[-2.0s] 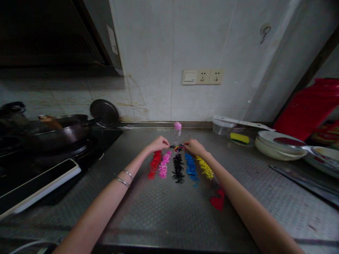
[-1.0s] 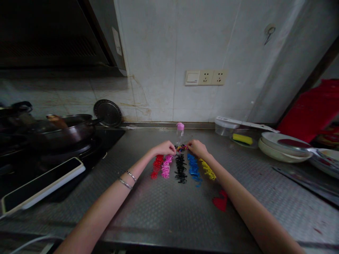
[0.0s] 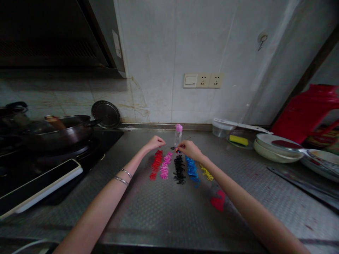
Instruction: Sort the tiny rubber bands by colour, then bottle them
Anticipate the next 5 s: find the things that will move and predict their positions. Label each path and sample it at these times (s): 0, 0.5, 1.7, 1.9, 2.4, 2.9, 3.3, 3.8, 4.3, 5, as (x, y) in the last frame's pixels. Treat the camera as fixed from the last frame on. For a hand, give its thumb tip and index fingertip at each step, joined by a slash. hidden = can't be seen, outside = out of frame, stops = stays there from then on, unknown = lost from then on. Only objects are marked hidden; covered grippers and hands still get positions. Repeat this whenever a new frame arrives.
left hand: (165, 144)/(166, 145) (166, 148)/(167, 149) (169, 146)/(169, 147) (169, 145)/(169, 146) (174, 152)/(176, 152) (175, 154)/(176, 155) (176, 157)/(177, 158) (179, 155)/(178, 154) (176, 157)/(177, 158) (174, 156)/(176, 156)
right hand: (180, 148)/(178, 149) (174, 156)/(172, 155) (189, 148)/(188, 148) (185, 149)/(183, 147) (178, 153)/(175, 151) (180, 154)/(177, 152) (182, 152)/(180, 151) (182, 153)/(180, 152) (181, 152)/(179, 152) (185, 151)/(183, 151)

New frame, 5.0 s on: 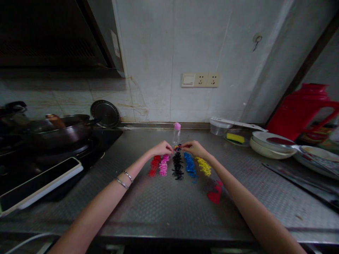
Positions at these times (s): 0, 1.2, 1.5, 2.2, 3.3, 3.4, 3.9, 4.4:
left hand: (172, 153)/(174, 154) (167, 146)/(168, 147) (171, 146)/(171, 146) (178, 144)/(180, 144) (174, 148)/(174, 149) (177, 148)/(176, 149) (177, 148)/(178, 148) (172, 144)/(173, 144)

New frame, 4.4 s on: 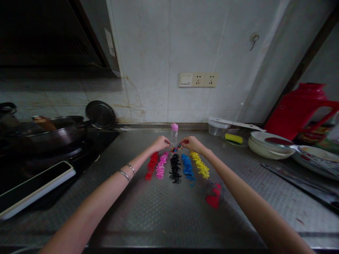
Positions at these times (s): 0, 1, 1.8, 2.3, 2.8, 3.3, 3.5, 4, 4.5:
tiny blue rubber band: hidden hidden hidden hidden (172, 146) (188, 157) hidden hidden hidden
left hand: (170, 146)/(171, 145) (173, 152)/(174, 151) (172, 143)/(172, 143) (168, 143)/(167, 144) (172, 145)/(171, 145) (188, 158)/(189, 157) (185, 153)/(185, 152) (164, 134)/(164, 139) (167, 149)/(169, 150)
right hand: (184, 146)/(180, 145) (184, 149)/(181, 149) (179, 152)/(177, 152) (177, 151)/(177, 152) (182, 144)/(182, 145) (187, 143)/(187, 145) (187, 144)/(187, 145) (167, 154)/(166, 156) (177, 150)/(176, 151)

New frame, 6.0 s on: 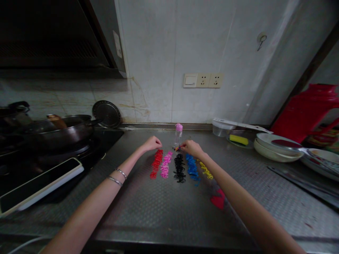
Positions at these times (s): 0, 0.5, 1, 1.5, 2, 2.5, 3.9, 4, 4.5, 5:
tiny red rubber band: hidden (182, 145) (161, 149) hidden hidden hidden hidden hidden hidden hidden
left hand: (161, 146)/(162, 148) (161, 144)/(162, 145) (157, 143)/(158, 145) (157, 144)/(159, 145) (160, 146)/(161, 146) (160, 145)/(162, 146) (186, 143)/(188, 145) (186, 144)/(187, 146) (187, 147)/(188, 149) (179, 156)/(181, 158)
right hand: (182, 148)/(181, 148) (182, 144)/(181, 145) (163, 150)/(161, 150) (179, 144)/(176, 144) (188, 148)/(185, 147) (189, 148)/(188, 148) (203, 147)/(201, 147) (203, 147)/(201, 147) (202, 147)/(199, 146) (188, 151)/(186, 149)

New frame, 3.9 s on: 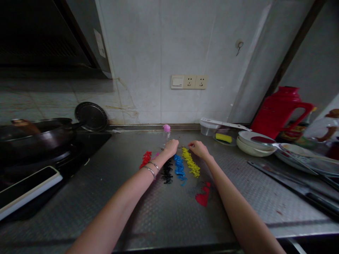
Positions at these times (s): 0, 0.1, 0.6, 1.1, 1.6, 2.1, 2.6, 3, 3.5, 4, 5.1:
left hand: (174, 144)/(176, 146) (174, 145)/(176, 146) (175, 148)/(176, 149) (167, 158)/(169, 159) (165, 152)/(166, 154) (166, 151)/(168, 150) (168, 152)/(170, 151) (163, 148)/(163, 149) (164, 152)/(166, 152) (165, 152)/(165, 154) (147, 148)/(149, 149)
right hand: (191, 147)/(189, 147) (191, 147)/(189, 147) (189, 147)/(187, 147) (176, 151)/(174, 150) (175, 152)/(173, 153) (174, 153)/(172, 153) (177, 149)/(174, 149) (173, 152)/(173, 152) (178, 150)/(177, 151) (180, 151)/(179, 152) (172, 151)/(173, 152)

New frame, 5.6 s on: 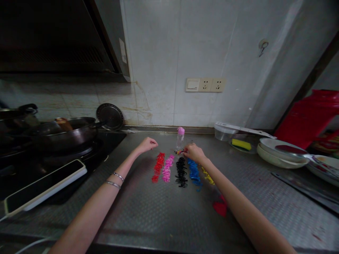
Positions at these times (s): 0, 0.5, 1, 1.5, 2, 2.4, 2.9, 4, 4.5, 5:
left hand: (157, 146)/(158, 147) (156, 148)/(157, 150) (156, 149)/(156, 151) (157, 148)/(157, 150) (178, 152)/(177, 152) (179, 152)/(178, 153) (179, 149)/(176, 150) (179, 147)/(178, 148) stops
right hand: (185, 153)/(185, 153) (184, 152)/(184, 153) (180, 151)/(180, 152) (182, 148)/(181, 149) (189, 148)/(188, 149) (189, 148)/(189, 149) (188, 149)/(186, 149) (177, 151)/(177, 151) stops

